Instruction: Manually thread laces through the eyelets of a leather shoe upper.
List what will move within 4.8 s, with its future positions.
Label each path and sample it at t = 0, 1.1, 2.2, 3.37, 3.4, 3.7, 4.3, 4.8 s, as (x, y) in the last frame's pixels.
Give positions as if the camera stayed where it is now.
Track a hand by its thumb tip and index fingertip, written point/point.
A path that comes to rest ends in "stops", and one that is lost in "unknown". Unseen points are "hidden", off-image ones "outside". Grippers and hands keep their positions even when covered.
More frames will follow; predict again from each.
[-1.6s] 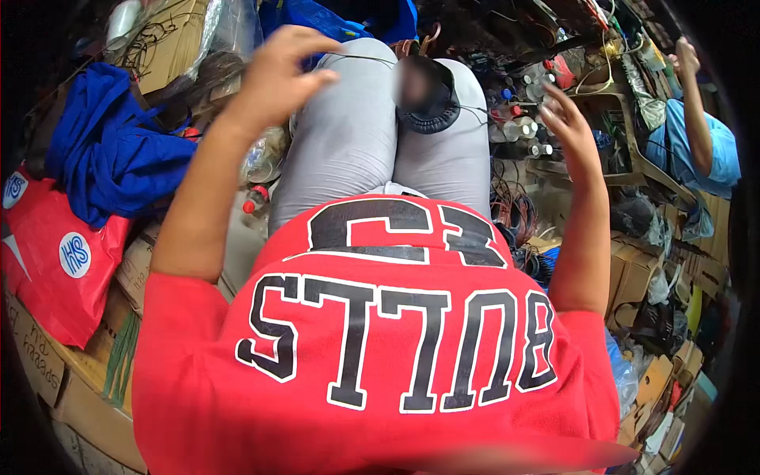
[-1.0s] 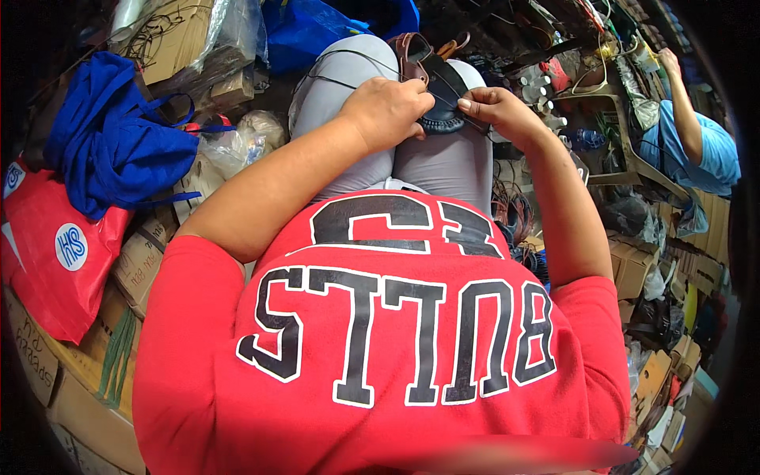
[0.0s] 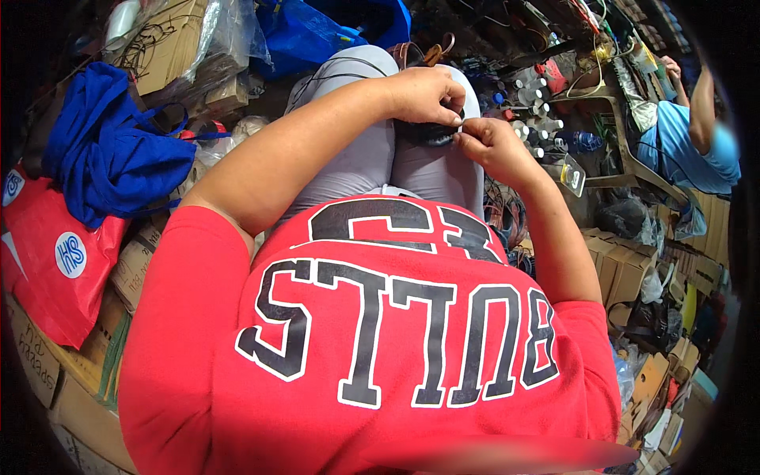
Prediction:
thin black lace: (461, 126) (468, 134) (464, 137) (457, 125) (457, 126) (454, 119) (452, 119) (414, 109)
left hand: (453, 124)/(452, 111) (418, 33)/(423, 69) (449, 109)/(451, 105) (445, 113)/(452, 111) (445, 113)/(452, 110) (445, 114)/(452, 112) (437, 119)/(450, 116) (375, 81)/(412, 65)
right hand: (455, 138)/(466, 150) (528, 106)/(513, 108) (474, 128)/(472, 120) (461, 135)/(461, 128) (460, 135)/(460, 128) (463, 125)/(462, 122) (464, 132)/(455, 123) (461, 152)/(452, 129)

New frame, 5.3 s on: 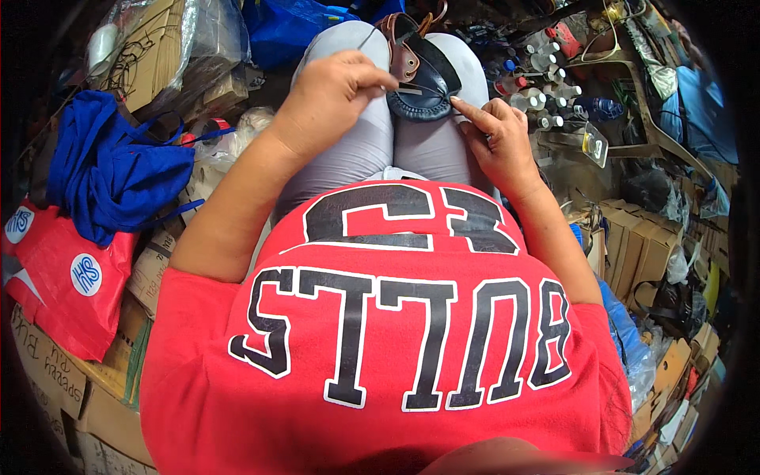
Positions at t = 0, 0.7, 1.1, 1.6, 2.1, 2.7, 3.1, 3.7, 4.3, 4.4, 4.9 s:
thin black lace: (413, 87) (439, 97) (443, 98) (446, 98) (444, 98) (443, 95) (438, 99) (446, 95) (446, 97) (444, 96) (453, 98)
left hand: (372, 86)/(395, 83) (405, 90)/(423, 87) (413, 88)/(430, 88) (416, 93)/(432, 94) (413, 89)/(429, 89) (413, 89)/(428, 85) (414, 102)/(420, 98) (418, 90)/(426, 88) (433, 96)/(430, 84) (425, 84)/(428, 75) (437, 76)/(437, 70)
right hand: (469, 130)/(453, 103) (491, 117)/(456, 98) (489, 117)/(458, 100) (492, 118)/(458, 102) (483, 117)/(456, 98) (475, 117)/(454, 99) (463, 118)/(454, 103) (466, 110)/(457, 93) (455, 105)/(452, 94) (456, 107)/(453, 96) (464, 112)/(456, 97)

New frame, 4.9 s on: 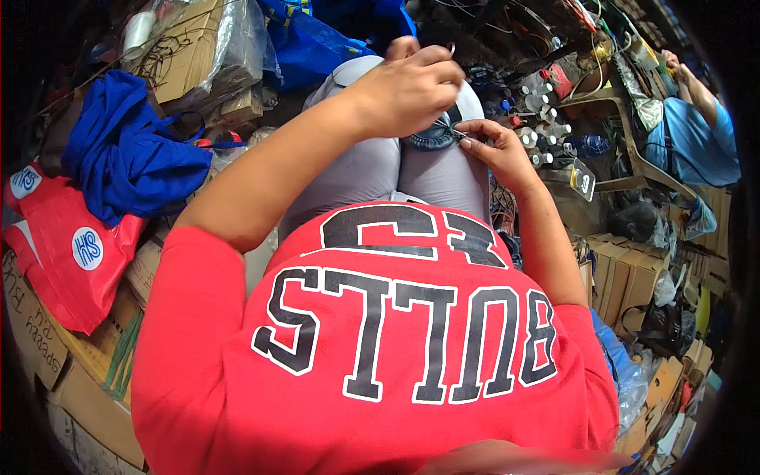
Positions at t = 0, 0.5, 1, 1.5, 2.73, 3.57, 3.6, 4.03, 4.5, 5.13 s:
black and brown leather shoe upper: (430, 121) (433, 105) (438, 105) (438, 105) (426, 105) (426, 105) (426, 105) (426, 105) (426, 105) (425, 116)
thin black lace: (452, 129) (446, 128) (446, 131) (453, 128) (465, 130) (399, 110) (399, 110) (429, 127) (467, 141) (457, 133)
left hand: (440, 108)/(441, 103) (423, 120)/(427, 110) (428, 132)/(432, 126) (424, 121)/(427, 118) (293, 84)/(293, 84) (75, 86)/(68, 91) (76, 89)/(67, 94) (396, 125)/(397, 117) (392, 81)/(398, 68) (441, 131)/(441, 125)
right hand: (461, 143)/(455, 129) (458, 143)/(455, 129) (452, 138)/(453, 134) (468, 137)/(471, 133) (544, 146)/(542, 148) (606, 256)/(606, 249) (604, 264)/(605, 257) (461, 147)/(460, 147) (498, 135)/(489, 123) (469, 135)/(462, 127)

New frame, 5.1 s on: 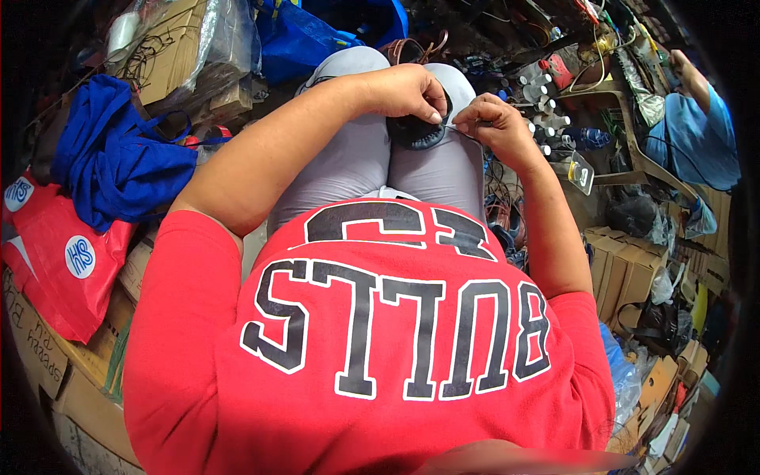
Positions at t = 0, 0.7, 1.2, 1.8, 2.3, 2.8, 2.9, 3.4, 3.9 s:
right hand: (464, 129)/(457, 122) (456, 147)/(450, 135) (460, 148)/(448, 135) (468, 141)/(459, 133) (449, 127)/(449, 120) (459, 129)/(453, 122) (473, 128)/(463, 117) (463, 135)/(458, 126) (463, 139)/(456, 130)

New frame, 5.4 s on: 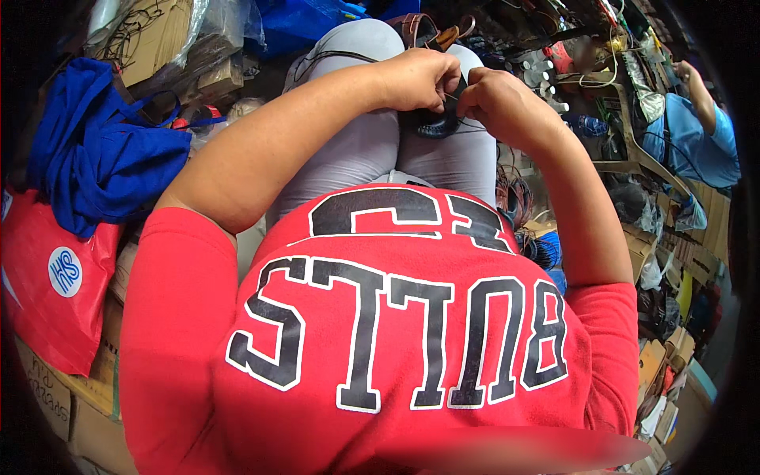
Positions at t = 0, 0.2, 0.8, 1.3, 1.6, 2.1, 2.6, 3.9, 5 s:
black and brown leather shoe upper: (435, 95) (441, 95) (447, 82) (449, 84) (448, 78) (448, 78) (448, 78) (441, 56) (440, 69)
thin black lace: (456, 100) (455, 101) (455, 112) (447, 104) (441, 105) (459, 99) (456, 104) (379, 67) (470, 117)
left hand: (436, 111)/(445, 92) (442, 109)/(450, 89) (435, 109)/(445, 98) (437, 108)/(443, 95) (395, 110)/(404, 90) (385, 6)/(381, 53) (361, 11)/(347, 51) (394, 13)/(381, 5) (440, 130)/(429, 104)
right hand: (470, 109)/(464, 107) (470, 114)/(463, 109) (471, 105)/(472, 102) (461, 108)/(463, 103) (467, 130)/(474, 121) (522, 73)/(518, 101) (538, 80)/(537, 115) (465, 93)/(465, 108) (460, 99)/(463, 109)

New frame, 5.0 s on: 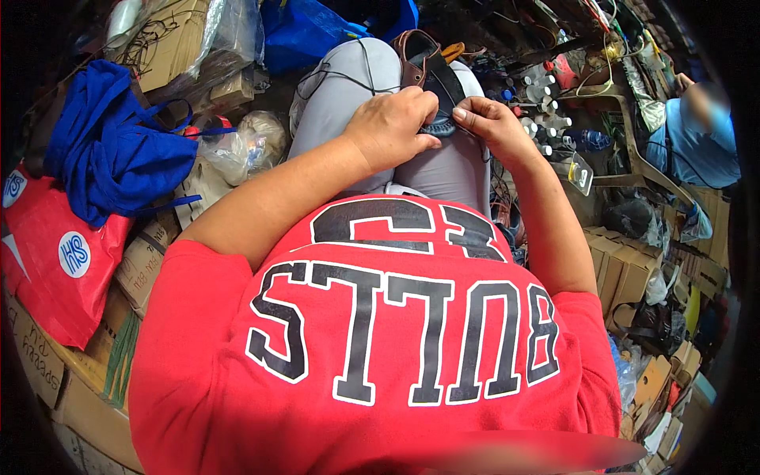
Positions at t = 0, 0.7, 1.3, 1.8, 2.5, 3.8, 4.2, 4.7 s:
black and brown leather shoe upper: (432, 83) (439, 88) (437, 98) (442, 96) (430, 97) (438, 87) stops
thin black lace: (468, 131) (474, 128) (466, 132) (467, 133) (484, 132) (470, 149) (457, 122) (460, 150)
left hand: (433, 142)/(422, 117) (443, 118)/(434, 104) (459, 123)/(459, 110) (416, 116)/(420, 108) (402, 8)/(431, 33) (422, 140)/(428, 128) (436, 114)/(445, 108) (442, 120)/(444, 113)
right hand: (453, 111)/(456, 122) (485, 98)/(477, 108) (468, 142)/(485, 152) (480, 142)/(478, 129) (545, 100)/(527, 104) (493, 128)/(488, 117) (466, 128)/(466, 116) (497, 112)/(486, 95)

